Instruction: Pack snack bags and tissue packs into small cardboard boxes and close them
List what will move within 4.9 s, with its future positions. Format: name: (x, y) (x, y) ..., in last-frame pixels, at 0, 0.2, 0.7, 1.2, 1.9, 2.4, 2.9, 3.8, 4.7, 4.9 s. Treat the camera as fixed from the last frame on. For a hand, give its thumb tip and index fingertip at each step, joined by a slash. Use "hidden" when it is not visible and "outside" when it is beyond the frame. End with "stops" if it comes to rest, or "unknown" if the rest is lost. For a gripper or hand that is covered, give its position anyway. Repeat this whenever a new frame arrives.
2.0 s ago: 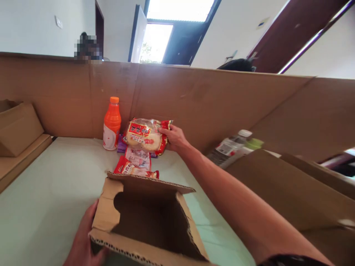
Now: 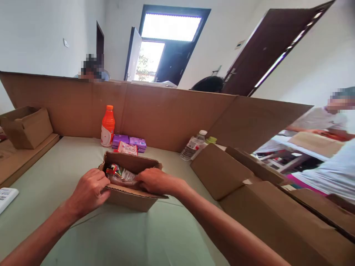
small cardboard box: (131, 183) (130, 184) (134, 186) (139, 181) (139, 180) (142, 183) (140, 177) (140, 178) (158, 188) (194, 180)
large red rice cracker bag: (121, 176) (124, 178) (123, 176) (133, 180) (133, 180) (133, 180) (133, 180) hidden hidden hidden
left hand: (107, 186)/(108, 189) (107, 187)/(109, 192) (110, 188)/(114, 182) (110, 190)/(115, 187) (107, 193)/(116, 190) (109, 199)/(120, 187) (111, 184)/(109, 165) (114, 177)/(118, 170) (112, 185)/(112, 172) (120, 197)/(121, 190)
right hand: (144, 183)/(139, 187) (144, 181)/(138, 182) (143, 177)/(139, 181) (151, 164)/(142, 161) (149, 176)/(140, 167) (142, 166)/(136, 164) (153, 187)/(143, 172) (160, 185)/(152, 184) (177, 213)/(163, 183) (208, 192)/(204, 176)

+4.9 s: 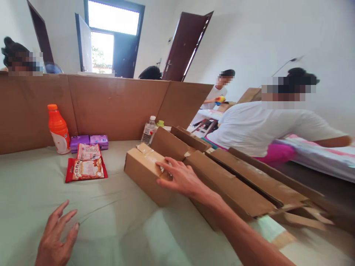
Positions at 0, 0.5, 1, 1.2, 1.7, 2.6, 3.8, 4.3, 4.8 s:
small cardboard box: (149, 172) (150, 154) (155, 158) stops
small cardboard box: outside outside outside outside outside outside (85, 203) (94, 205) (88, 205)
flat red-edged snack bag: (87, 169) (87, 169) (87, 169) (87, 169) (87, 169) (87, 169) (87, 169) (93, 156) (105, 134)
left hand: (74, 226)/(76, 214) (86, 231)/(89, 224) (86, 246)/(93, 232) (86, 251)/(90, 236) outside outside (56, 246)/(45, 219) (57, 243)/(41, 216) (51, 245)/(31, 219)
right hand: (159, 181)/(156, 165) (151, 152)/(157, 146) (114, 179)/(113, 169) (88, 188)/(86, 179) stops

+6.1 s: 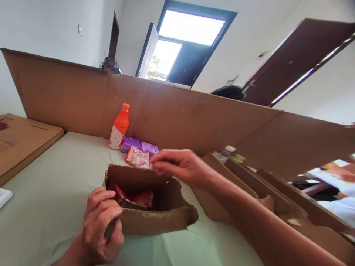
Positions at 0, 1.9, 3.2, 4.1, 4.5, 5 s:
small cardboard box: (145, 201) (149, 198) (144, 200) (147, 203) (141, 200) (139, 205)
small pink and white snack bag: (138, 157) (169, 168) (127, 202) (127, 202) hidden hidden
left hand: (113, 218)/(122, 213) (115, 217)/(123, 214) (114, 215)/(115, 201) (117, 212)/(121, 213) (114, 207)/(114, 198) (112, 201)/(112, 183)
right hand: (151, 164)/(145, 164) (167, 170)/(167, 171) (169, 182)/(162, 179) (188, 218)/(190, 221) (175, 214)/(174, 211) (157, 194)/(151, 184)

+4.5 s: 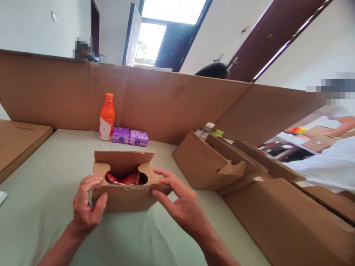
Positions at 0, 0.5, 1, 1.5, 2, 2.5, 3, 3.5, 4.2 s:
small cardboard box: (125, 182) (125, 187) (121, 187) (127, 188) (249, 234) (248, 211) (264, 213) (264, 213) (280, 213)
left hand: (102, 192)/(100, 183) (100, 187)/(97, 171) (98, 186)/(105, 178) (100, 183)/(101, 168) (120, 197)/(123, 188) (121, 196)/(121, 189) (121, 198)/(119, 193) (124, 202)/(124, 196) (275, 224)/(314, 233)
right hand: (155, 189)/(155, 187) (141, 175)/(136, 167) (133, 209)/(122, 172) (136, 204)/(125, 165) (257, 236)/(273, 210) (253, 209)/(288, 208) (175, 223)/(172, 206) (346, 258)/outside outside/(305, 216)

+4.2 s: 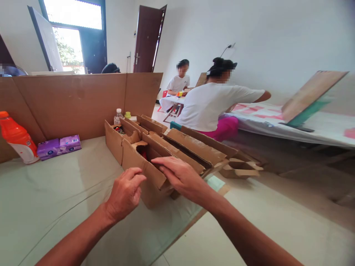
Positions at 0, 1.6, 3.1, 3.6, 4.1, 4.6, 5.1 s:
small cardboard box: (149, 168) (145, 176) stops
flat red-edged snack bag: (144, 155) hidden hidden (140, 154) (89, 163) (46, 171) (38, 170)
small pink and white snack bag: hidden hidden (84, 228) (83, 227) (82, 230) (80, 231) (59, 216)
left hand: (135, 182)/(147, 177) (113, 224)/(123, 215) (74, 221)/(75, 221) (73, 221)/(73, 223) (72, 224)/(69, 228) (72, 225)/(70, 230) (48, 216)/(49, 220)
right hand: (160, 169)/(148, 167) (143, 162)/(144, 168) unknown

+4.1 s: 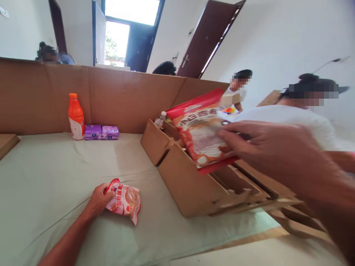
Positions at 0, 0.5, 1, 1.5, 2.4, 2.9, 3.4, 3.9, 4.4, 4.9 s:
large red rice cracker bag: hidden hidden hidden hidden hidden hidden (158, 116) (97, 148) (99, 125) (98, 120)
flat red-edged snack bag: (136, 149) (95, 144) (89, 142) stops
small pink and white snack bag: (123, 200) (120, 200) (104, 182) (112, 142) stops
left hand: (115, 193)/(111, 195) (113, 193)/(110, 196) (97, 179)/(95, 183) (99, 175)/(97, 177) (101, 177)/(100, 177) (101, 178)/(101, 179) (101, 180)/(103, 181) (102, 184)/(104, 184) stops

